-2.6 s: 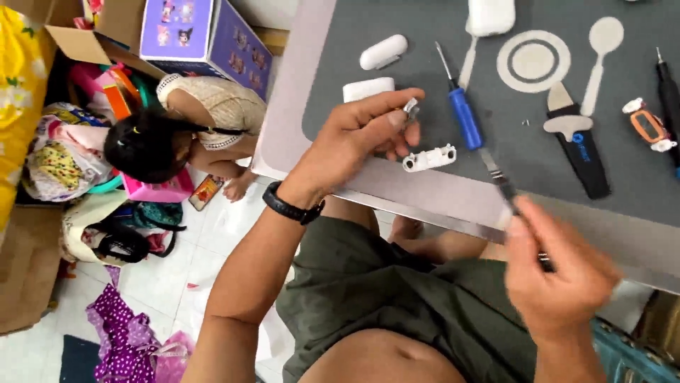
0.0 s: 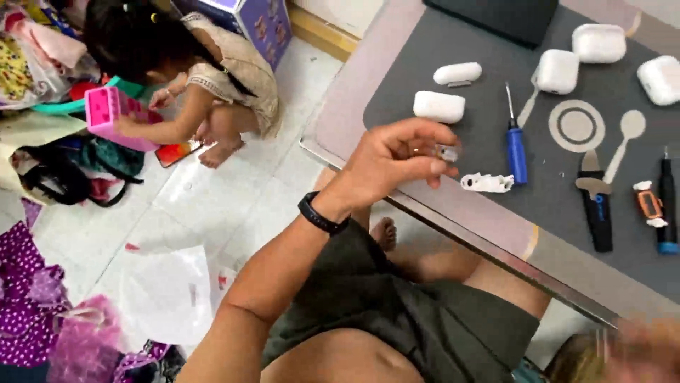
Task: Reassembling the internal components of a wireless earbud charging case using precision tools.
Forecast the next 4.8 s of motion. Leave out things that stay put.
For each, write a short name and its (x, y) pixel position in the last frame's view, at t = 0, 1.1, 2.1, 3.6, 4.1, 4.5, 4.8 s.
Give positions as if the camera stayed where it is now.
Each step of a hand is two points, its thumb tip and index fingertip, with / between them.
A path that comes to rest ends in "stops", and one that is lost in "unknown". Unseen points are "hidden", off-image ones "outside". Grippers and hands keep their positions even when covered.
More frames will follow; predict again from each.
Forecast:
small silver metal component: (446, 153) (470, 138) (476, 146) (476, 144) (485, 167) (481, 175) (480, 175)
black precision screwdriver with silver rings: (606, 346) (561, 193) (545, 194) (632, 202) (573, 219) (563, 210) (563, 210)
left hand: (440, 169)/(451, 141) (455, 135)/(478, 139) (463, 139)/(481, 145) (462, 140)/(481, 136) (472, 155)/(491, 159) (476, 159)/(490, 170) (478, 162)/(490, 173)
right hand: (615, 302)/(602, 325) (563, 202)/(561, 185) (532, 200)/(546, 184) (642, 220)/(640, 198) (565, 220)/(572, 208) (548, 212)/(555, 197) (551, 210)/(556, 197)

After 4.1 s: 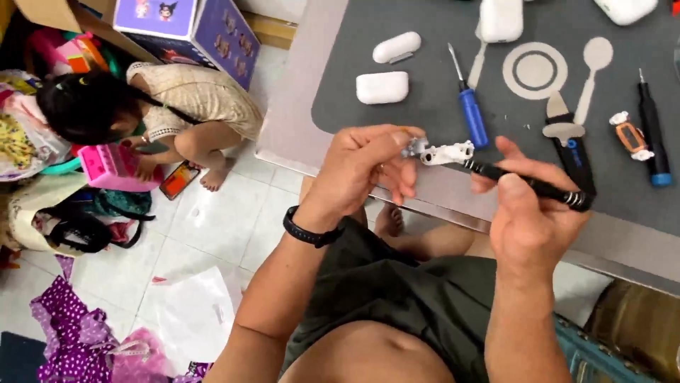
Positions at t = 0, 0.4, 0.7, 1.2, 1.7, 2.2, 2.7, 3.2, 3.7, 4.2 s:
small silver metal component: (415, 147) (414, 156) stops
black precision screwdriver with silver rings: (515, 180) (507, 172) stops
left hand: (398, 138)/(421, 137) (403, 142)/(423, 149) stops
right hand: (509, 182)/(511, 169) (493, 177)/(497, 160) (495, 174)/(497, 160) (499, 170)/(499, 156) (499, 169)/(496, 159) (497, 172)/(499, 160) (497, 171)/(494, 159) stops

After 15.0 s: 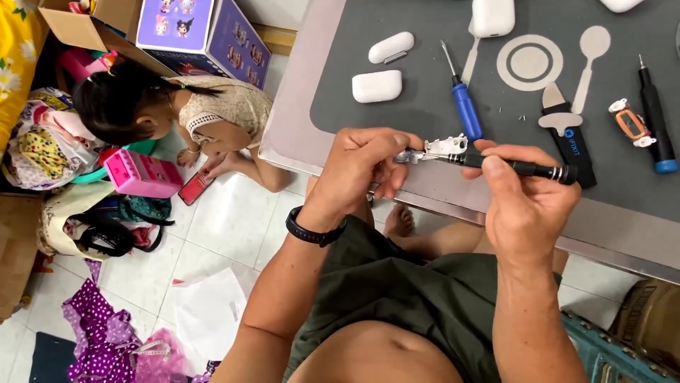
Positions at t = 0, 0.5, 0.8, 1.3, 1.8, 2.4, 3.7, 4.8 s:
small silver metal component: (409, 156) (397, 128) (395, 138) (382, 153) (403, 151) (407, 158) (413, 160) (415, 159)
black precision screwdriver with silver rings: (501, 165) (527, 162) (524, 163) (534, 158) (526, 168) (507, 177) stops
left hand: (399, 142)/(419, 149) (380, 121)/(402, 114) (386, 150)/(391, 118) (376, 159)/(377, 151) (399, 166)/(401, 126) (400, 174)/(408, 148) (406, 177)/(416, 150) (409, 176)/(417, 149)
right hand: (489, 167)/(488, 155) (523, 164)/(523, 151) (521, 167)/(522, 155) (529, 159)/(528, 149) (520, 174)/(517, 158) (498, 182)/(498, 165) (494, 175)/(496, 162) (498, 175)/(499, 168)

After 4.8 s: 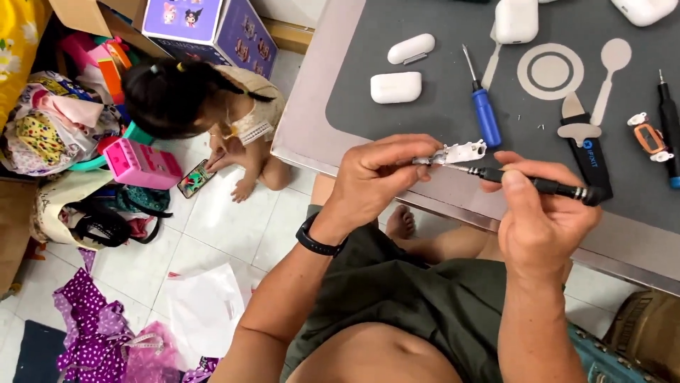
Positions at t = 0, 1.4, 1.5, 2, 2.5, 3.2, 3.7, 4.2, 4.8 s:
right hand: (512, 180)/(514, 173) (508, 183)/(511, 170) (509, 181)/(514, 168) (503, 184)/(508, 169) (496, 182)/(503, 169) (503, 180)/(508, 168) (494, 183)/(503, 175) stops

